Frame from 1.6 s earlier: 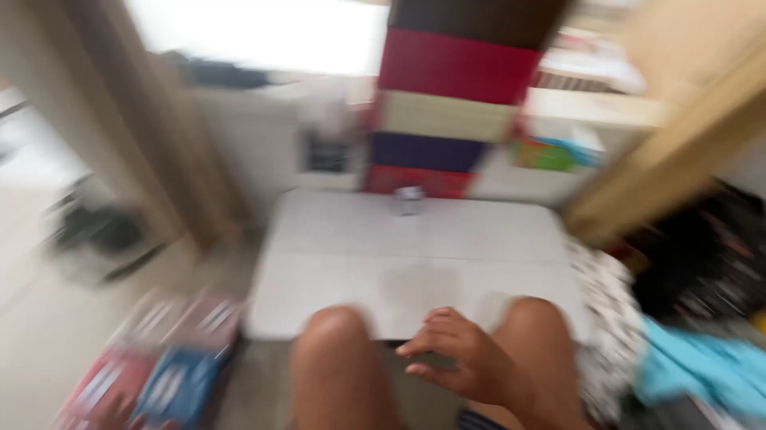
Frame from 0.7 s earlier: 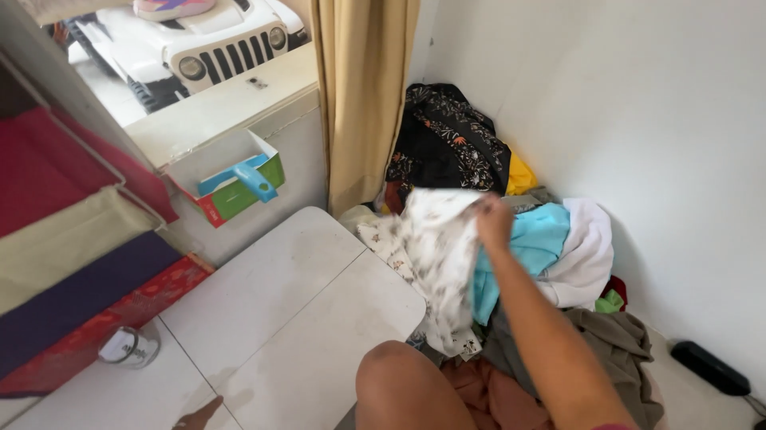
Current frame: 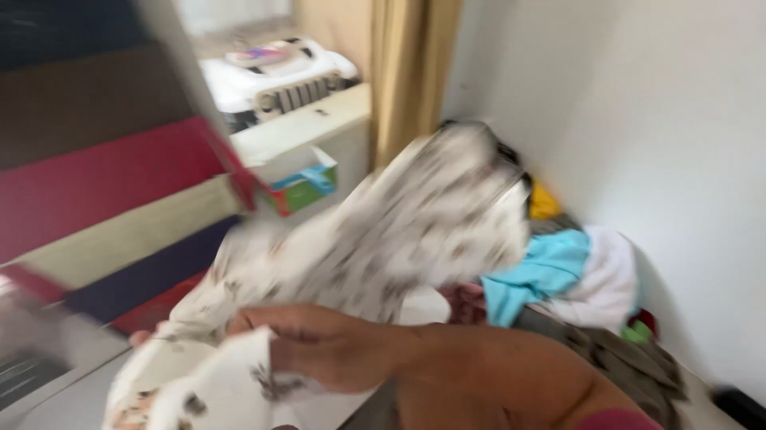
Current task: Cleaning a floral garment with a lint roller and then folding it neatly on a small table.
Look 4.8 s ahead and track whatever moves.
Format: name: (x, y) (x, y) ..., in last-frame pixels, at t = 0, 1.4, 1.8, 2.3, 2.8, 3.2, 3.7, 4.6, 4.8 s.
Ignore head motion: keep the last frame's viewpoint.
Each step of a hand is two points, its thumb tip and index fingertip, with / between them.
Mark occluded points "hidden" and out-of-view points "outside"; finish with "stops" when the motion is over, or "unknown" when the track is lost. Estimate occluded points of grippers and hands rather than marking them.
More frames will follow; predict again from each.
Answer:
white floral garment: (359, 257) (362, 304) (344, 331) (357, 325) (364, 339) (353, 331) (342, 324) (378, 330) (380, 335)
right hand: (271, 350)/(241, 338) (435, 247)/(451, 228) (376, 315)/(371, 311) (414, 260)/(420, 247) (390, 295)/(386, 288) (401, 282)/(396, 283) (417, 308)/(416, 297) (409, 319)/(408, 317) (402, 328)/(400, 322)

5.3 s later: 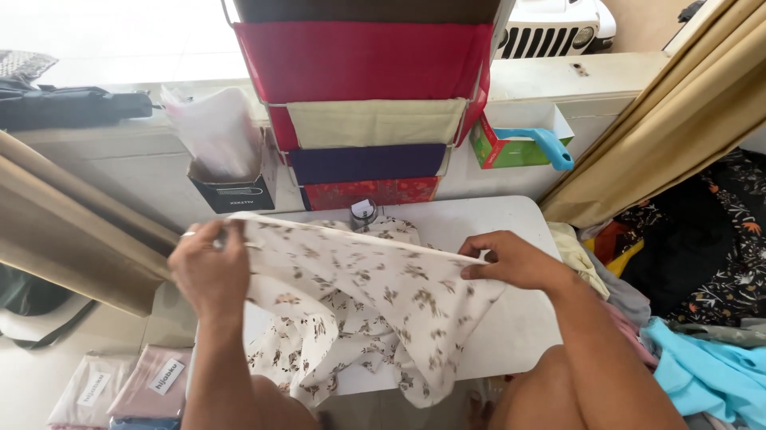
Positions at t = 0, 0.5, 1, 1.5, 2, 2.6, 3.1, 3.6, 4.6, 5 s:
white floral garment: (365, 299) (388, 294) (385, 312) (377, 309) (388, 304) (383, 305) (381, 308) (383, 304) (382, 309) (382, 310)
left hand: (231, 222)/(234, 230) (307, 295)/(288, 233) (362, 324)/(384, 254) (360, 298)/(364, 253) (365, 317)/(377, 251) (392, 303)/(372, 230) (362, 264)/(365, 263) (332, 240)/(336, 245) (387, 262)/(387, 256) (393, 269)/(393, 259)
right hand: (467, 277)/(463, 268) (537, 189)/(542, 186) (389, 282)/(389, 280) (412, 266)/(405, 270) (434, 241)/(432, 253) (424, 258)/(428, 273) (438, 271)/(442, 282) (458, 236)/(463, 209) (405, 258)/(402, 240) (405, 263)/(401, 233)

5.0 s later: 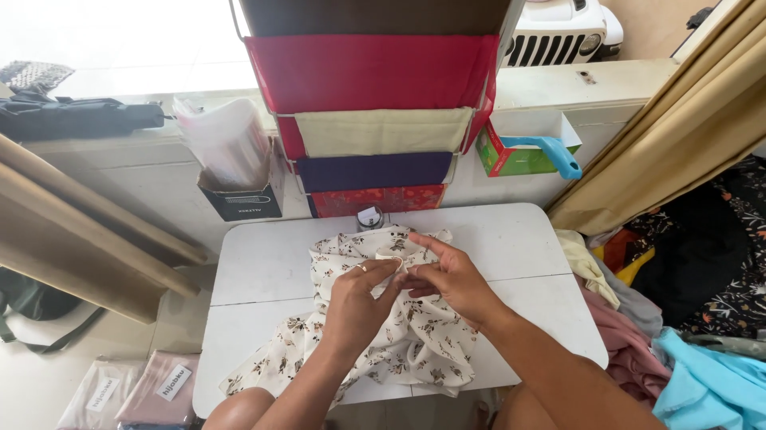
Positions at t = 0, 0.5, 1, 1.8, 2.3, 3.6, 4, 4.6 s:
white floral garment: (389, 320) (390, 322) (354, 324) (316, 330) (330, 361) (422, 311) (405, 309) (408, 304)
left hand: (401, 278)/(401, 269) (391, 279)/(392, 274) (255, 317)/(259, 309) outside (28, 295)/(36, 292) (423, 299)/(400, 288) unknown
right hand: (413, 272)/(408, 242) (418, 279)/(408, 257) (401, 329)/(422, 313) (565, 302)/(588, 272) (561, 350)/(569, 335) (477, 232)/(474, 223) (460, 227)/(457, 232) (453, 227)/(451, 227)

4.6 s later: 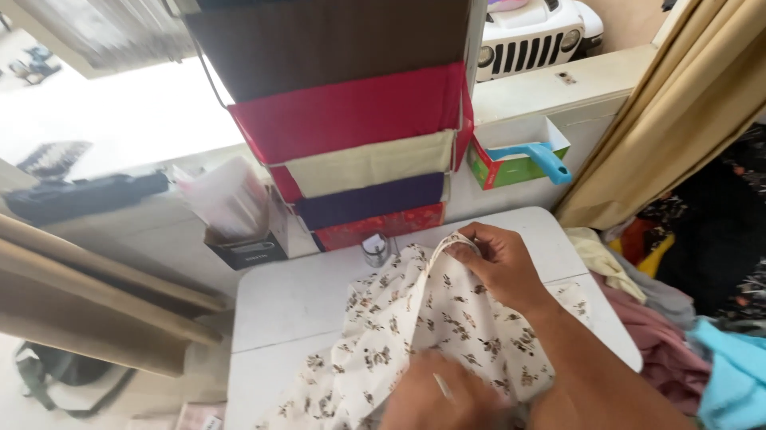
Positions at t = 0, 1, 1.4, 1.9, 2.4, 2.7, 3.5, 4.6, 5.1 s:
white floral garment: (419, 334) (453, 342) (466, 335) (460, 335) (391, 320) (436, 317) (428, 322) (432, 316) (409, 319)
left hand: (470, 359)/(467, 361) (382, 316)/(377, 308) (395, 324)/(385, 313) (362, 320)/(361, 317) (192, 299)/(186, 306) (336, 327)/(336, 312) (350, 323)/(353, 313) (337, 336)/(321, 323) (267, 305)/(267, 293)
right hand: (453, 253)/(451, 253) (535, 249)/(531, 237) (569, 213)/(566, 207) (592, 217)/(589, 211) (630, 236)/(621, 229) (630, 209)/(625, 207) (619, 197)/(612, 196) (629, 202)/(621, 192) (627, 217)/(622, 213)

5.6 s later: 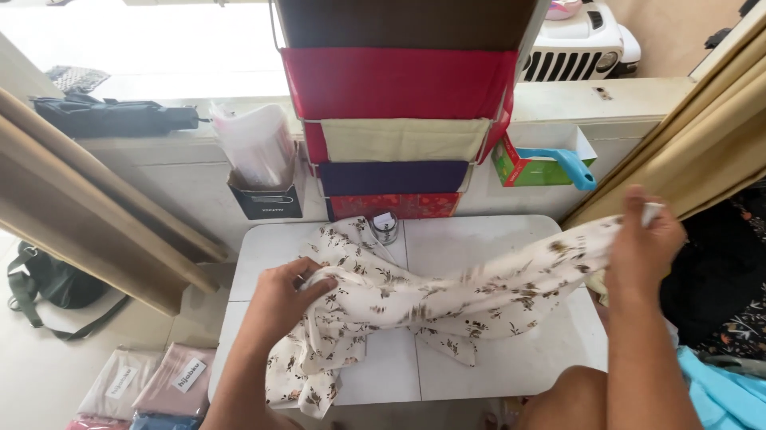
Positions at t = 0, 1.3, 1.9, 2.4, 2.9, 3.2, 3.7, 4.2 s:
white floral garment: (413, 301) (412, 297) (384, 297) (406, 283) (455, 271) (433, 298) stops
left hand: (333, 286)/(322, 283) (340, 274)/(339, 274) (385, 289)/(390, 273) (299, 269)/(323, 229) (277, 305)/(302, 266) (305, 325)/(300, 317) (305, 305)/(302, 306) (306, 304)/(306, 311)
right hand: (632, 191)/(622, 211) (572, 240)/(594, 223) (418, 288)/(413, 283) (471, 246)/(466, 244) (612, 207)/(617, 199) (594, 242)/(586, 240) (597, 236)/(592, 231) (594, 234)/(588, 231)

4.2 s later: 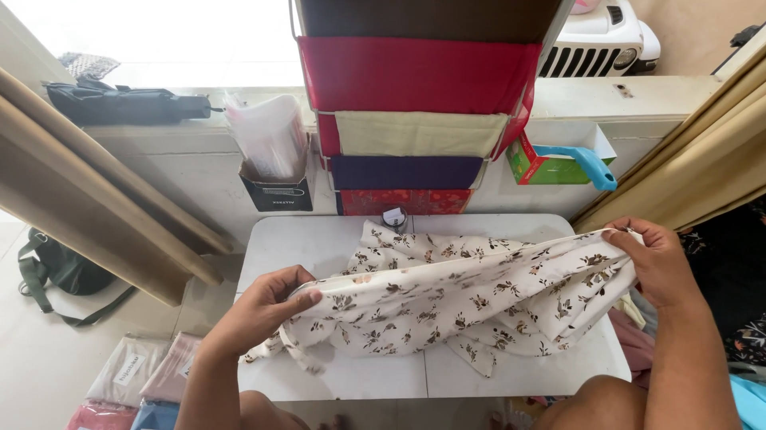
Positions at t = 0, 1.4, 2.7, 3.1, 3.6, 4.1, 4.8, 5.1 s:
white floral garment: (443, 296) (455, 296) (446, 306) (419, 290) (414, 288) stops
left hand: (317, 296)/(316, 302) (298, 303)/(296, 293) (321, 287)/(320, 276) (396, 312)/(389, 282) (387, 297)/(389, 292) (374, 264)/(378, 264) (355, 253)/(356, 257) (329, 247)/(324, 255)
right hand: (612, 236)/(605, 233) (631, 227)/(630, 223) (554, 251)/(589, 223) (407, 316)/(407, 294) (409, 314)/(415, 308) (404, 311)/(406, 304) (393, 324)/(397, 310) (400, 315)/(405, 304)

